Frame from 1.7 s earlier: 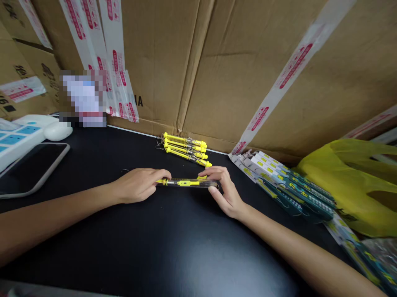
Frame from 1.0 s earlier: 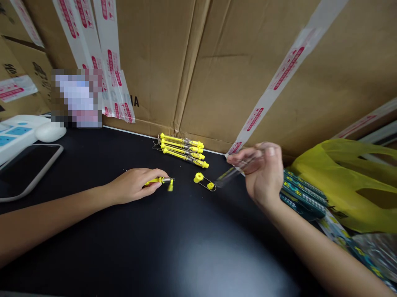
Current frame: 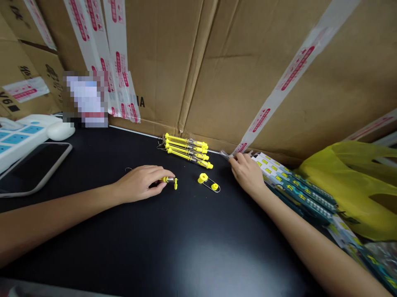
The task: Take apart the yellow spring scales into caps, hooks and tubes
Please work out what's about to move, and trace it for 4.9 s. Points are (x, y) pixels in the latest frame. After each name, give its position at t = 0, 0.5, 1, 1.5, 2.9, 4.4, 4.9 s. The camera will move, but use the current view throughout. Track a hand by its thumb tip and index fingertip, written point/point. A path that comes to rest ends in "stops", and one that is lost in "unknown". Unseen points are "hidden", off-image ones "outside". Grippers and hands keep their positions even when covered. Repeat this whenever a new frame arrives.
yellow scale rod with spring: (165, 180) (185, 188) (181, 192) (179, 195) (188, 195) stops
flat yellow spring anchor pin: (176, 184) (195, 193) (193, 199) (198, 194) (195, 200) (196, 204) (200, 205)
metal wire hook: (128, 169) hidden hidden hidden (154, 179) stops
left hand: (165, 182)/(174, 178) (186, 192)/(196, 187) (193, 192)/(193, 194) (190, 196)/(190, 194) (189, 197)/(188, 197) stops
right hand: (234, 165)/(230, 165) (212, 183)/(209, 182) (198, 203)/(196, 191) (198, 198)/(196, 199) (195, 205)/(195, 205) (198, 204)/(197, 210) (197, 207)/(200, 210)

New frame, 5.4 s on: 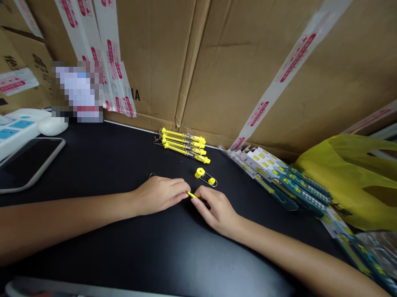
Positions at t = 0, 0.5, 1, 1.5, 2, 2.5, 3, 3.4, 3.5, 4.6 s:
yellow scale rod with spring: hidden hidden hidden (186, 189) (183, 189) (181, 189) (186, 187) (181, 173) (181, 173) (186, 187)
flat yellow spring anchor pin: (192, 196) (193, 192) (193, 191) (199, 184) (198, 185) (203, 185) (202, 183) stops
metal wire hook: (151, 174) (151, 174) (151, 174) (150, 174) (152, 174) (153, 174) (177, 184) (200, 193) (201, 193) (198, 190)
round yellow end cap: hidden hidden hidden hidden hidden hidden (182, 200) (196, 187) (196, 187) hidden
left hand: (186, 193)/(186, 194) (185, 192)/(184, 194) (184, 191)/(182, 194) (184, 190)/(181, 193) (187, 191)/(189, 189) (176, 193)/(189, 181) (187, 189)/(192, 169) (178, 164)/(173, 153) (178, 163)/(171, 154) (185, 189)/(193, 185)
right hand: (193, 200)/(198, 206) (195, 195)/(199, 205) (195, 193)/(197, 203) (201, 184)/(203, 198) (199, 186)/(199, 184) (199, 186)/(200, 186) (187, 216)/(186, 190) (201, 192)/(200, 199) (205, 191)/(202, 199) (200, 194)/(204, 196)

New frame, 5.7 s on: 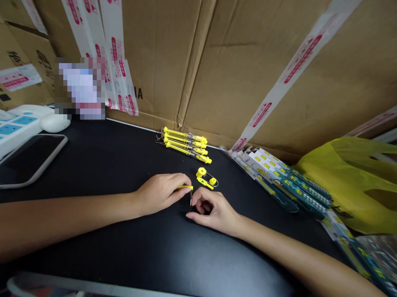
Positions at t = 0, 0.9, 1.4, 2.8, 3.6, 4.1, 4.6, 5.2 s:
yellow scale rod with spring: (184, 187) (188, 202) (189, 199) (189, 199) (191, 202) (192, 203) (190, 202) (191, 198)
metal wire hook: (191, 199) (193, 208) hidden (197, 193) (199, 195) (201, 195) (200, 194) (199, 191)
left hand: (188, 189)/(189, 189) (191, 205)/(188, 199) (187, 201)/(204, 191) (190, 199)/(199, 182) (189, 201)/(202, 188) (186, 203)/(200, 190) (185, 201)/(197, 188) (186, 199)/(198, 182)
right hand: (188, 217)/(194, 208) (198, 194)/(198, 204) (190, 204)/(196, 205) (190, 207)/(191, 216) (191, 209)/(196, 220) (190, 210)/(197, 220) (189, 209)/(195, 220) (190, 202)/(191, 216)

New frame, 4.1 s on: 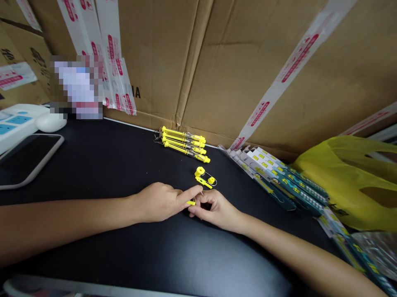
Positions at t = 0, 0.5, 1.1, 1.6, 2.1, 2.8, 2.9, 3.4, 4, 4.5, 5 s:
left hand: (184, 203)/(198, 189) (184, 201)/(196, 187) (184, 199)/(197, 182) (185, 199)/(198, 184) (185, 203)/(200, 190) (186, 205)/(200, 193) (186, 205)/(200, 192) (187, 201)/(199, 187) (185, 201)/(180, 203) stops
right hand: (189, 209)/(196, 219) (188, 208)/(194, 220) (188, 202)/(189, 215) (188, 201)/(186, 216) (188, 206)/(187, 222) (188, 206)/(190, 220) (189, 205)/(190, 219) (187, 206)/(191, 219) stops

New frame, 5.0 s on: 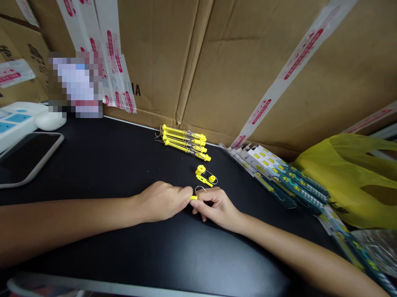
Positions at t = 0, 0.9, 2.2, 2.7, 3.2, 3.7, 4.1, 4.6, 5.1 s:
left hand: (186, 198)/(182, 200) (187, 197)/(182, 199) (186, 197)/(182, 200) (188, 198)/(183, 201) (188, 199)/(187, 198) (186, 197)/(189, 192) (183, 199)/(199, 185) (188, 198)/(195, 189) (185, 199)/(195, 189)

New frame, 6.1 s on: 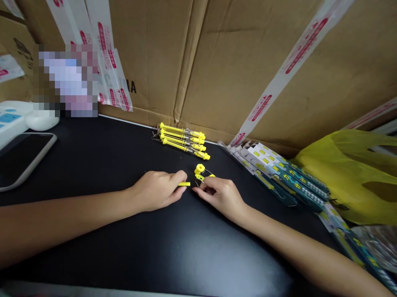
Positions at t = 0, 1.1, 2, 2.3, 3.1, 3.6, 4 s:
yellow scale rod with spring: (184, 184) (186, 206) (186, 184) (191, 173) (189, 181) (190, 188) (185, 173)
metal wire hook: (197, 184) (189, 179) stops
round yellow end cap: hidden hidden hidden (182, 171) (191, 181) (194, 188) (208, 173)
left hand: (182, 186)/(179, 182) (184, 202)/(181, 199) (187, 193)/(190, 172) (174, 176)/(181, 167) (184, 181)/(185, 181) (185, 188)/(185, 188) (183, 176)/(184, 176)
right hand: (195, 189)/(204, 195) (194, 186)/(192, 183) (200, 189)/(199, 197) (214, 179)/(207, 188) (200, 186)/(199, 189) (192, 195)/(194, 185) (207, 178)/(209, 170)

